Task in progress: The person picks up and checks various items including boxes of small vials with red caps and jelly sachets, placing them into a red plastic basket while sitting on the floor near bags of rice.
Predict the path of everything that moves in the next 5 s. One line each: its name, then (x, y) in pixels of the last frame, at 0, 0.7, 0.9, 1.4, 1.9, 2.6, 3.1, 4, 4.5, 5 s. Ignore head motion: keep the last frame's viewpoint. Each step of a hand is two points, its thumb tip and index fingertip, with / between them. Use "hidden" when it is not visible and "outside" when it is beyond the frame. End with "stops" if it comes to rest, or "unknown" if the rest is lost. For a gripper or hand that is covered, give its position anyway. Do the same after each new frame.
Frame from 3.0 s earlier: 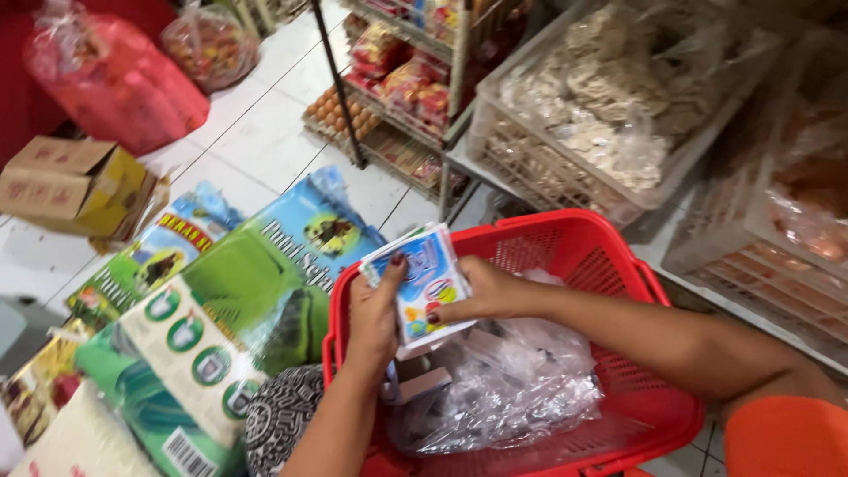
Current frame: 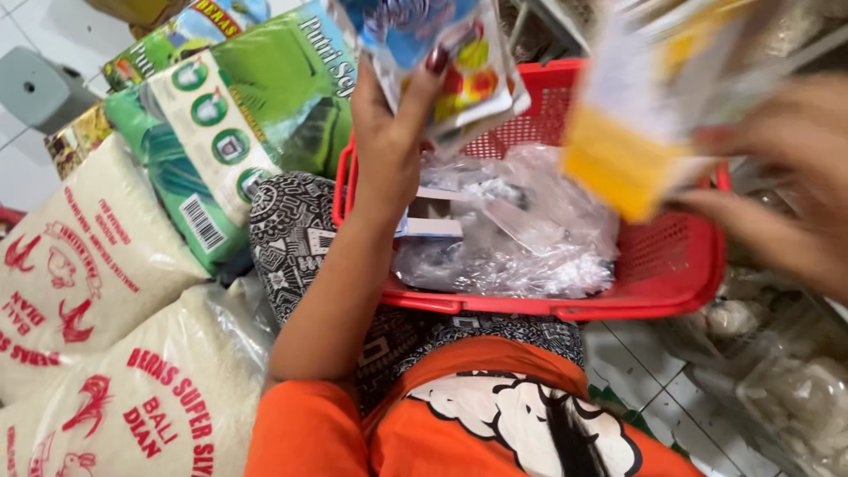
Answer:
blue Nutrijell sachet: (417, 46) (429, 72) (462, 87) (465, 97) (477, 81) (481, 60) (478, 68) (476, 67) (484, 61) (495, 54)
stack of assorted jelly sachets: (450, 86) (432, 99) (451, 112) (483, 121) (505, 117) (504, 100) (496, 115) (495, 133) stops
small yellow jelly carton: hidden (490, 203) (500, 199) (500, 199) (500, 199) (498, 197) (499, 195) (468, 178) (457, 150) (452, 136)
left hand: (430, 73)/(419, 42) (431, 93)/(422, 72) (453, 111)/(444, 83) (463, 115)/(460, 99) (429, 119)/(456, 105) (492, 202)/(478, 148) (483, 193)/(483, 172) (447, 113)/(491, 119) (472, 156)/(467, 104) (461, 141)/(466, 111)

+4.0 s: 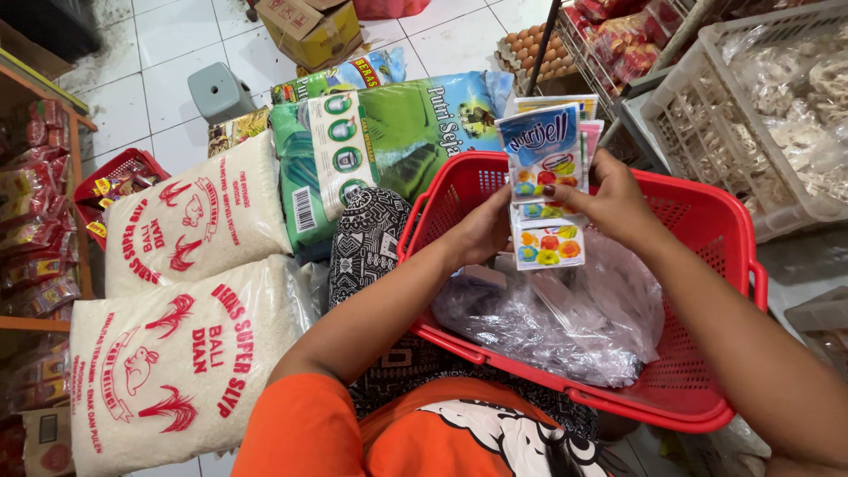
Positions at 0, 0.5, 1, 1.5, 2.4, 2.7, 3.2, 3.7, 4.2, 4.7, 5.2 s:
blue Nutrijell sachet: (543, 151) (551, 147) (560, 142) (545, 151) (546, 176) (555, 176) (561, 188) (562, 206) (562, 196) (560, 197) (550, 193)
stack of assorted jelly sachets: (550, 205) (552, 204) (549, 203) (550, 198) (560, 168) (545, 185) (539, 186) (545, 189) (544, 190) (542, 191) (537, 188)
small yellow jelly carton: (519, 236) (515, 210) (513, 198) (510, 203) (509, 233) (511, 220) (510, 233) (511, 245) (510, 240) stops
left hand: (513, 182)/(548, 197) (527, 218)/(530, 180) (520, 205)/(528, 185) (518, 213)/(524, 184) (517, 211)/(525, 187) (520, 204)/(524, 191) (521, 209)/(526, 196) (523, 226)/(532, 203) (523, 219)/(533, 206) (520, 221)/(527, 205) (515, 218)/(524, 201)
right hand: (554, 189)/(562, 164) (556, 180)/(564, 153) (560, 173)/(559, 158) (565, 176)/(563, 155) (567, 174)/(587, 113) (561, 190)/(578, 122) (552, 185)/(568, 120) (573, 154)/(572, 149) (560, 168)/(593, 105) (556, 195)/(566, 142) (547, 207)/(554, 147)

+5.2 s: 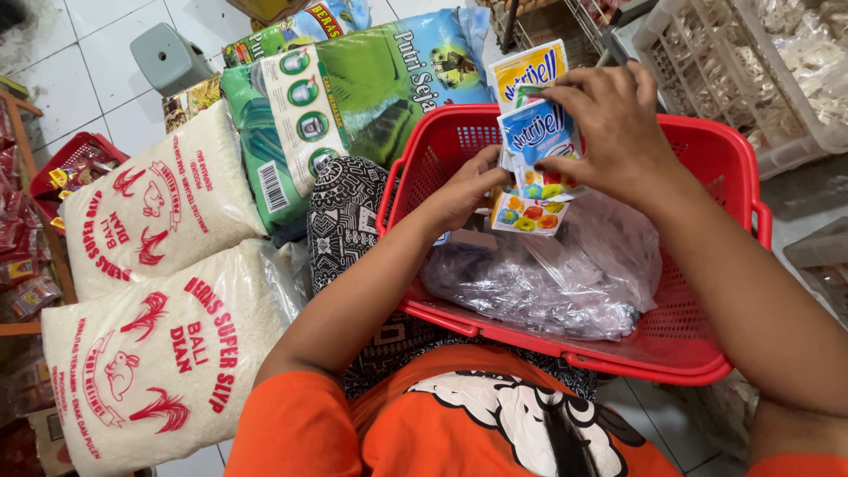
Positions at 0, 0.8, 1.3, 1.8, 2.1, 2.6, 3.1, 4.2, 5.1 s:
blue Nutrijell sachet: (543, 150) (615, 192) stops
stack of assorted jelly sachets: (530, 143) (537, 149) (538, 153) (539, 146) (541, 145) (555, 157) (549, 166) (561, 176) (544, 168)
small yellow jelly carton: (500, 199) (499, 197) (505, 198) (503, 175) (504, 172) (508, 174) (507, 176) (511, 180) (503, 176)
left hand: (508, 177)/(517, 157) (506, 174)/(516, 153) (517, 171)/(523, 156) (526, 198)/(515, 142) (526, 198)/(511, 138) (525, 207)/(511, 137) (526, 210)/(514, 143) (528, 210)/(518, 148) (518, 201)/(504, 148)
right hand: (541, 165)/(547, 95) (572, 126)/(580, 69) (554, 149)/(555, 94) (554, 147)/(554, 100) (557, 147)/(561, 108) (597, 132)/(586, 110) (588, 159)/(566, 149) (557, 154)/(557, 146) (553, 213)/(540, 152)

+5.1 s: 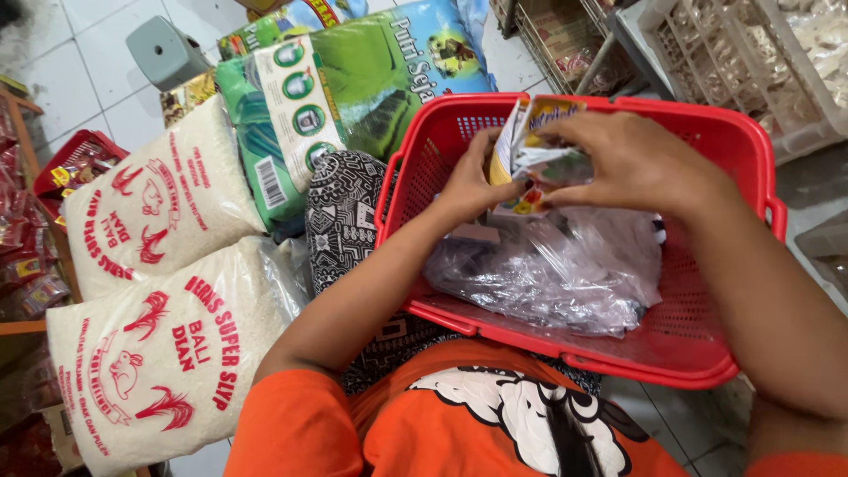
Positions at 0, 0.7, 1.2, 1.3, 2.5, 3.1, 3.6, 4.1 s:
blue Nutrijell sachet: (624, 178) (624, 178) (624, 178) (624, 178) (624, 178) (610, 179) (610, 186) (600, 126)
stack of assorted jelly sachets: (550, 152) (548, 171) (558, 161) (560, 162) (556, 147) (474, 92) (489, 99) (494, 113)
small yellow jelly carton: (507, 162) (523, 176) (529, 169) (528, 170) (511, 156) hidden hidden hidden
left hand: (523, 187)/(507, 132) (537, 203)/(529, 143) (539, 212)/(528, 146) (539, 211)/(529, 145) (534, 185)/(528, 129) (471, 126)/(451, 88) (478, 127)/(471, 100) (479, 134)/(475, 109)
right hand: (559, 200)/(545, 137) (576, 191)/(550, 181) (581, 178)/(547, 156) (580, 179)/(547, 157) (585, 87)/(580, 53) (607, 152)/(598, 140) (605, 165)/(602, 159) (633, 97)/(633, 82)

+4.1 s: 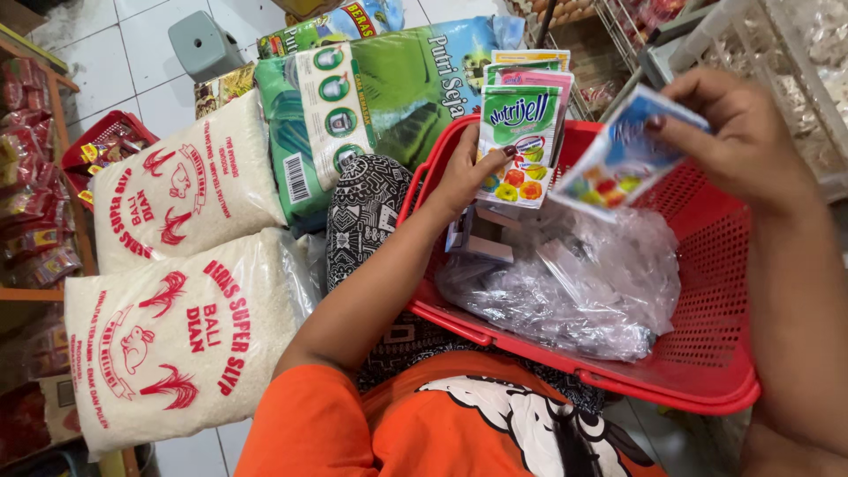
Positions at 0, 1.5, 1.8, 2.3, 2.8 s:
blue Nutrijell sachet: (625, 152) (594, 123) (579, 107) (566, 94) (552, 94)
stack of assorted jelly sachets: (519, 135) (538, 169) stops
left hand: (504, 154)/(501, 131) (535, 167)/(528, 145) (526, 156)/(519, 140) stops
right hand: (657, 129)/(657, 116) (608, 112)/(630, 78) (592, 137)/(600, 114) (561, 149)/(569, 116) (562, 133)/(610, 67)

